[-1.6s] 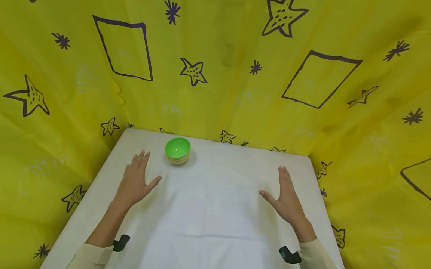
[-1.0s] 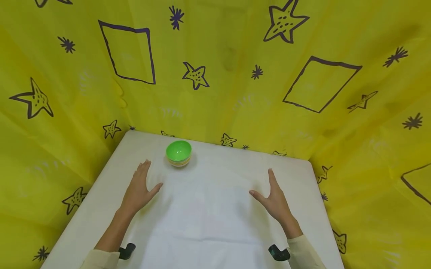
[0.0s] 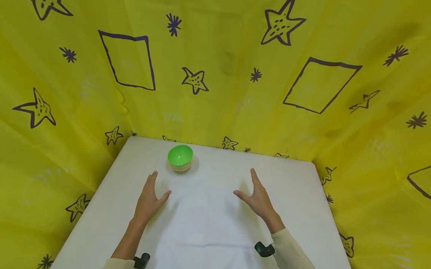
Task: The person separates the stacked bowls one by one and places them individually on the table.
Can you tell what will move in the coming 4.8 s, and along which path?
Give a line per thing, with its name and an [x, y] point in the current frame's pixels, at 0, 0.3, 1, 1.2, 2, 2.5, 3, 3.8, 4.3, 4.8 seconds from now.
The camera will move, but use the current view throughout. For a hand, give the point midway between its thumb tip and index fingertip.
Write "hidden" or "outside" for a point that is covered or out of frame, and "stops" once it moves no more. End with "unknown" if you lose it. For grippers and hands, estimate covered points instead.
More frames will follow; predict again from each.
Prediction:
left hand: [165, 183] [167, 184] [169, 180] [170, 179] [173, 175] [175, 169] [178, 167] stops
right hand: [247, 180] [243, 179] [228, 173] [223, 173] [212, 170] [206, 168] [203, 165] [200, 161] [196, 160] [192, 158]

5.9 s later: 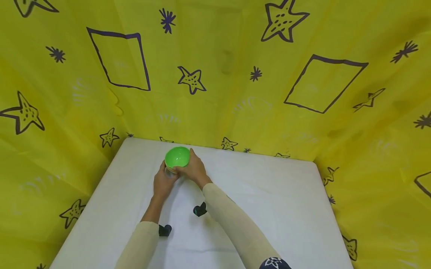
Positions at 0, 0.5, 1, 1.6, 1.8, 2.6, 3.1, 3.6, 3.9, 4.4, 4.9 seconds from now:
green bowl: [178, 158] [178, 158] [178, 158] [179, 156] [180, 155] [186, 152] [198, 148] [207, 147] [212, 147] [225, 145] [239, 145]
right hand: [185, 157] [182, 160] [183, 160] [184, 158] [185, 158] [191, 154] [203, 151] [214, 150] [219, 149] [229, 150] [244, 150]

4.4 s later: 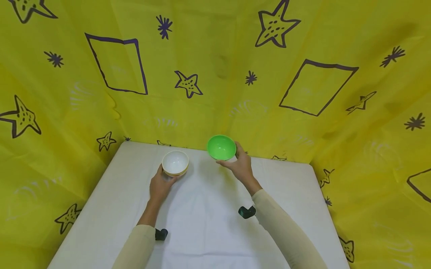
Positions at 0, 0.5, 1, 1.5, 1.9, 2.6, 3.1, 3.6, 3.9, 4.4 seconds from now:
green bowl: [222, 148] [236, 147] [246, 150] [253, 153] [259, 157] [261, 166] [260, 171] stops
right hand: [226, 152] [240, 152] [250, 155] [258, 156] [264, 160] [265, 170] [264, 174] stops

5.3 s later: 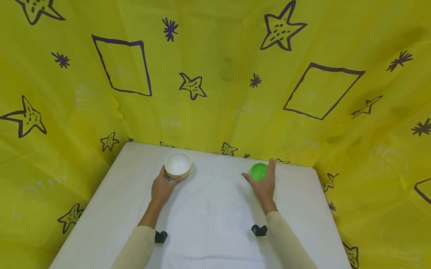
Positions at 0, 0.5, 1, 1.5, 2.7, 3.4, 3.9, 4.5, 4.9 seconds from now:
right hand: [260, 166] [235, 161] [217, 159] [207, 160] [190, 167] [183, 166] stops

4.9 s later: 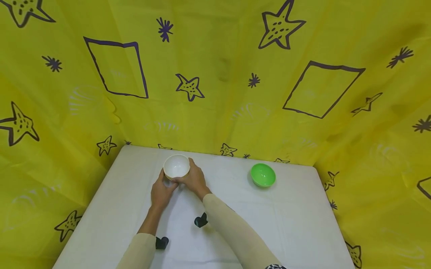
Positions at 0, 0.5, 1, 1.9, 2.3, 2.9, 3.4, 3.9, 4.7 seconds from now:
white bowl: [176, 167] [177, 165] [179, 163] [183, 158] [193, 156] [208, 155] [218, 154] [224, 156] [232, 161]
right hand: [182, 169] [183, 167] [184, 166] [189, 161] [198, 159] [214, 158] [222, 157] [229, 159] [237, 164]

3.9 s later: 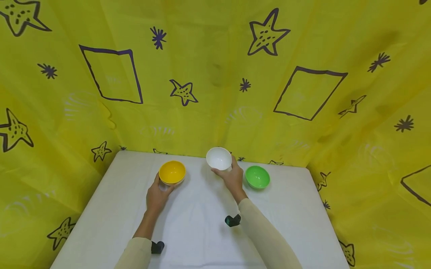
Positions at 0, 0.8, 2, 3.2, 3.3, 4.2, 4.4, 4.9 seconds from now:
white bowl: [219, 159] [227, 164] [229, 170] stops
right hand: [223, 162] [231, 166] [233, 174] [233, 176] [232, 176] [235, 171] [234, 170] [225, 165]

